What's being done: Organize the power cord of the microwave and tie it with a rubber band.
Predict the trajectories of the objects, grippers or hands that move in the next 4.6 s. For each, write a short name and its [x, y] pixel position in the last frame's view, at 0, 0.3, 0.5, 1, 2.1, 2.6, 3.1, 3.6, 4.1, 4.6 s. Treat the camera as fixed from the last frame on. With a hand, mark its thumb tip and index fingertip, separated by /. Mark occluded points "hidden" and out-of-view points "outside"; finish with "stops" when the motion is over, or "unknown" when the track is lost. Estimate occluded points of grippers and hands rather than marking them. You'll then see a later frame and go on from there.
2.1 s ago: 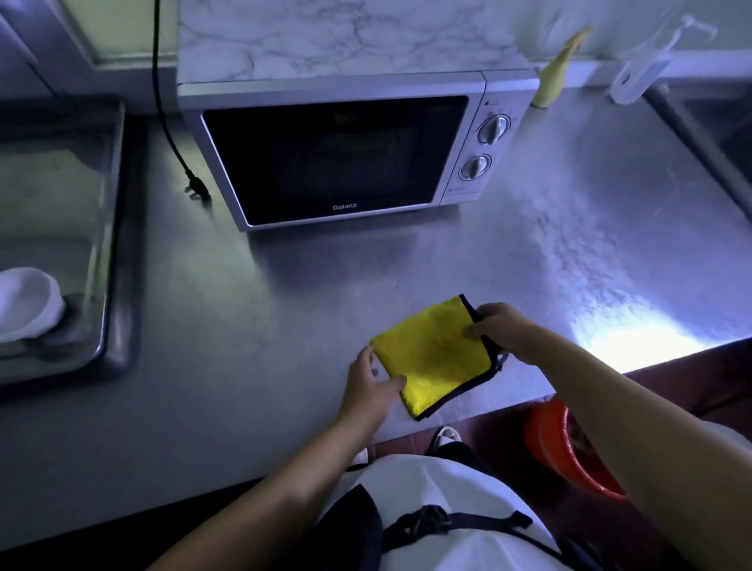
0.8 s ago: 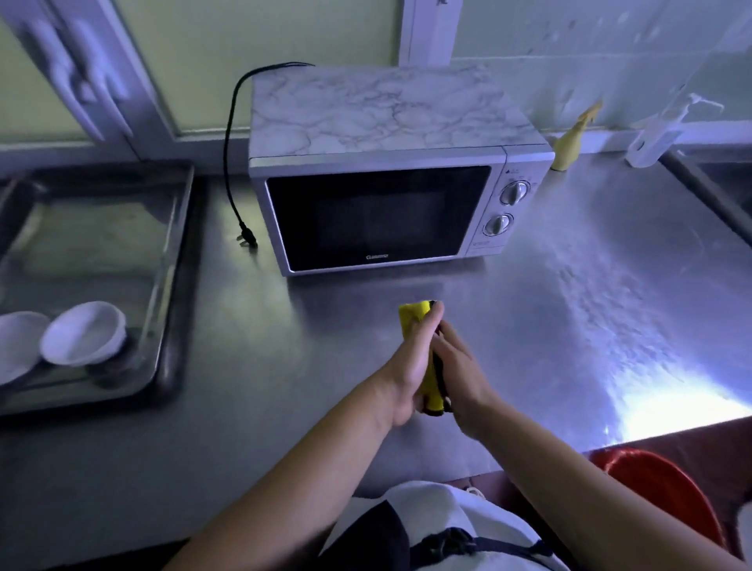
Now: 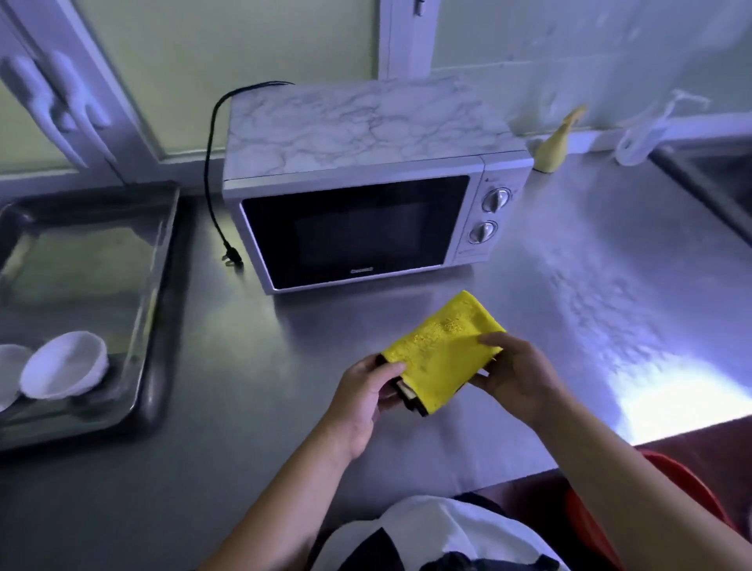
yellow cloth with black trim: [444, 351] [521, 348] [567, 320] [614, 263] [585, 183] [594, 180] stops
black power cord with plug: [208, 159] [208, 159] [208, 159] [208, 159] [208, 159] [208, 159] [208, 159] [208, 159] [209, 51] hidden
left hand: [405, 368]/[411, 364] [501, 350]/[486, 315] [563, 316]/[539, 277] [619, 250]/[615, 233] [591, 192]/[578, 166] [586, 205]/[582, 174] [335, 144]/[342, 123] [204, 152]/[197, 148] [214, 153]/[220, 153] [249, 4]/[260, 6]
right hand: [475, 342]/[470, 329] [575, 347]/[579, 327] [631, 318]/[634, 295] [671, 255]/[656, 246] [613, 179]/[613, 172] [606, 158]/[605, 141] [423, 144]/[411, 119] [352, 140]/[353, 124] [357, 138]/[354, 121] [357, 140]/[351, 136]

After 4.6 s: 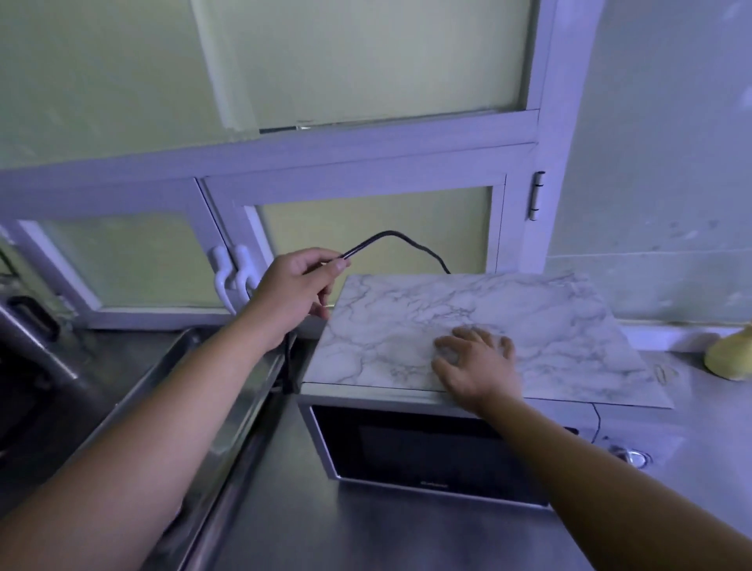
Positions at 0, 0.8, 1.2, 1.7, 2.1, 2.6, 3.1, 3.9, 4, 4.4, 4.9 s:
black power cord with plug: [350, 253] outside [737, 293] outside outside outside outside outside outside outside outside
left hand: [341, 263]/[350, 265] [578, 329]/[591, 318] [524, 284]/[516, 268] [590, 230]/[580, 238] [646, 366]/[646, 365] outside outside outside outside outside outside
right hand: [436, 358]/[434, 344] outside outside outside outside outside outside outside outside outside outside

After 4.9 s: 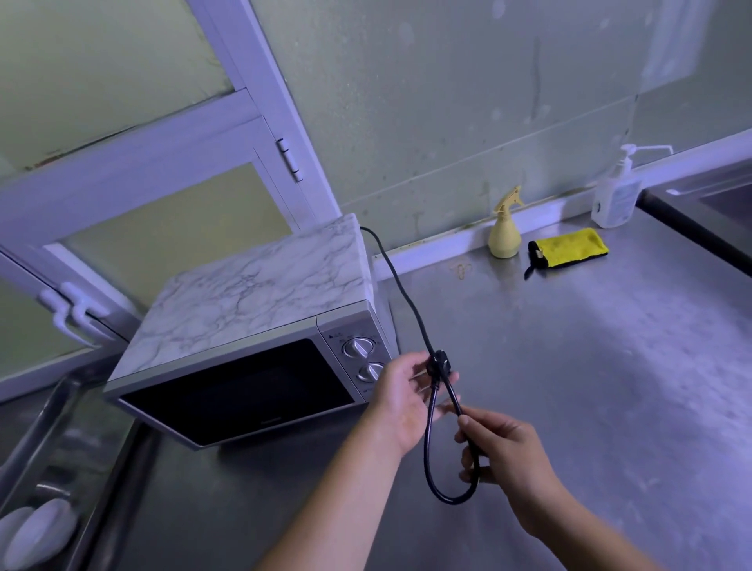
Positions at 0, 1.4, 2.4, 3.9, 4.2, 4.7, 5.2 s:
black power cord with plug: [442, 377] [424, 326] [439, 315] [417, 326] [416, 314] [426, 296] [436, 296]
thin yellow rubber band: [458, 267] [458, 267] [458, 267] [486, 345] [457, 335] [447, 326] [436, 315]
left hand: [437, 361]/[446, 363] [435, 368]/[441, 359] [462, 334]/[457, 348] [445, 361]/[447, 355] [439, 345]/[440, 341] [428, 331]/[425, 328] [442, 324]/[443, 333]
right hand: [459, 423]/[446, 417] [389, 307]/[403, 309] [452, 270]/[452, 272] [483, 353]/[488, 341] [444, 315]/[439, 335] [406, 315]/[407, 326] [412, 313]/[411, 324]

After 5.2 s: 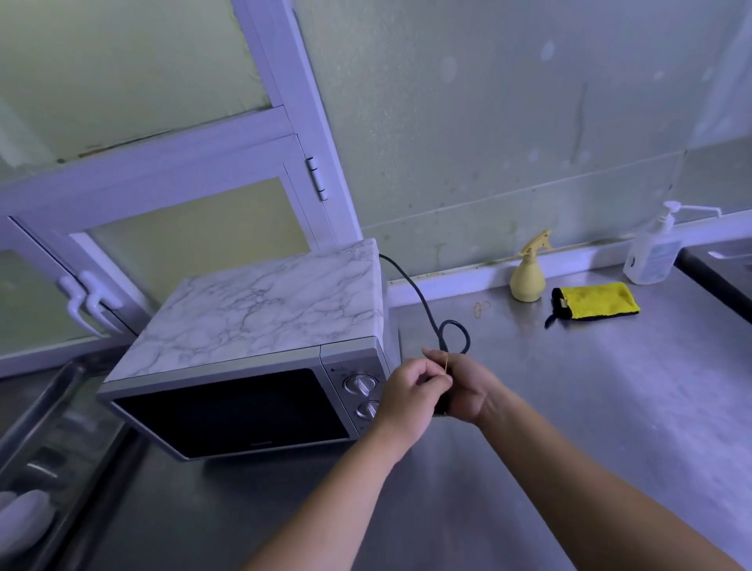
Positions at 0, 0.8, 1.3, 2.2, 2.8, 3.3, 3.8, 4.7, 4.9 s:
black power cord with plug: [449, 341] [431, 347] [436, 347] [465, 362] [445, 357] [441, 366] [439, 379] [445, 363] [445, 360]
thin yellow rubber band: [447, 364] [392, 370] [398, 373] hidden hidden [459, 426] [470, 396] [458, 371] [450, 374]
left hand: [452, 377]/[451, 387] [356, 371]/[362, 388] [343, 383]/[367, 387] [480, 368]/[469, 372] [460, 377]/[462, 386] [457, 367]/[463, 380] [446, 395]/[447, 408] [445, 373]/[452, 389] [442, 374]/[450, 391]
right hand: [421, 356]/[418, 368] [422, 362]/[436, 371] [435, 372]/[440, 379] [456, 400]/[475, 364] [448, 424]/[435, 394] [450, 451]/[477, 461] [511, 408]/[526, 417] [480, 366]/[475, 366] [490, 357]/[499, 342]

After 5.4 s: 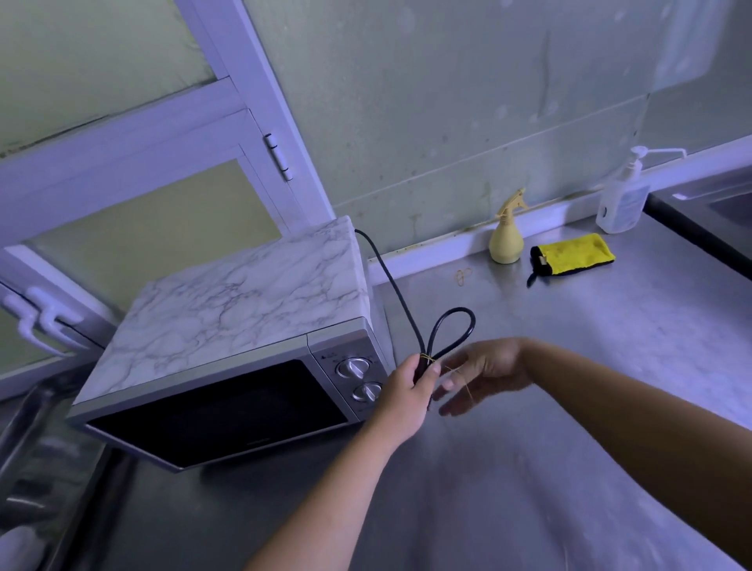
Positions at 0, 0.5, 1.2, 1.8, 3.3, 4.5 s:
black power cord with plug: [432, 347] [451, 343] [455, 346] [449, 336] [427, 368] [389, 414]
thin yellow rubber band: [447, 372] [450, 366] [452, 360] [452, 352] [434, 381] hidden
microwave with marble-patterned top: [237, 347] [237, 347] [237, 347] [237, 347] [237, 347] [221, 361]
left hand: [435, 363]/[433, 379] [445, 387]/[437, 362] [447, 387]/[453, 389] [440, 353]/[447, 358] [370, 466]/[379, 454] [113, 391]/[97, 403]
right hand: [437, 386]/[424, 383] [428, 360]/[415, 365] [435, 370]/[433, 376] [441, 367]/[450, 371] [451, 404]/[440, 399] [288, 358]/[354, 299]

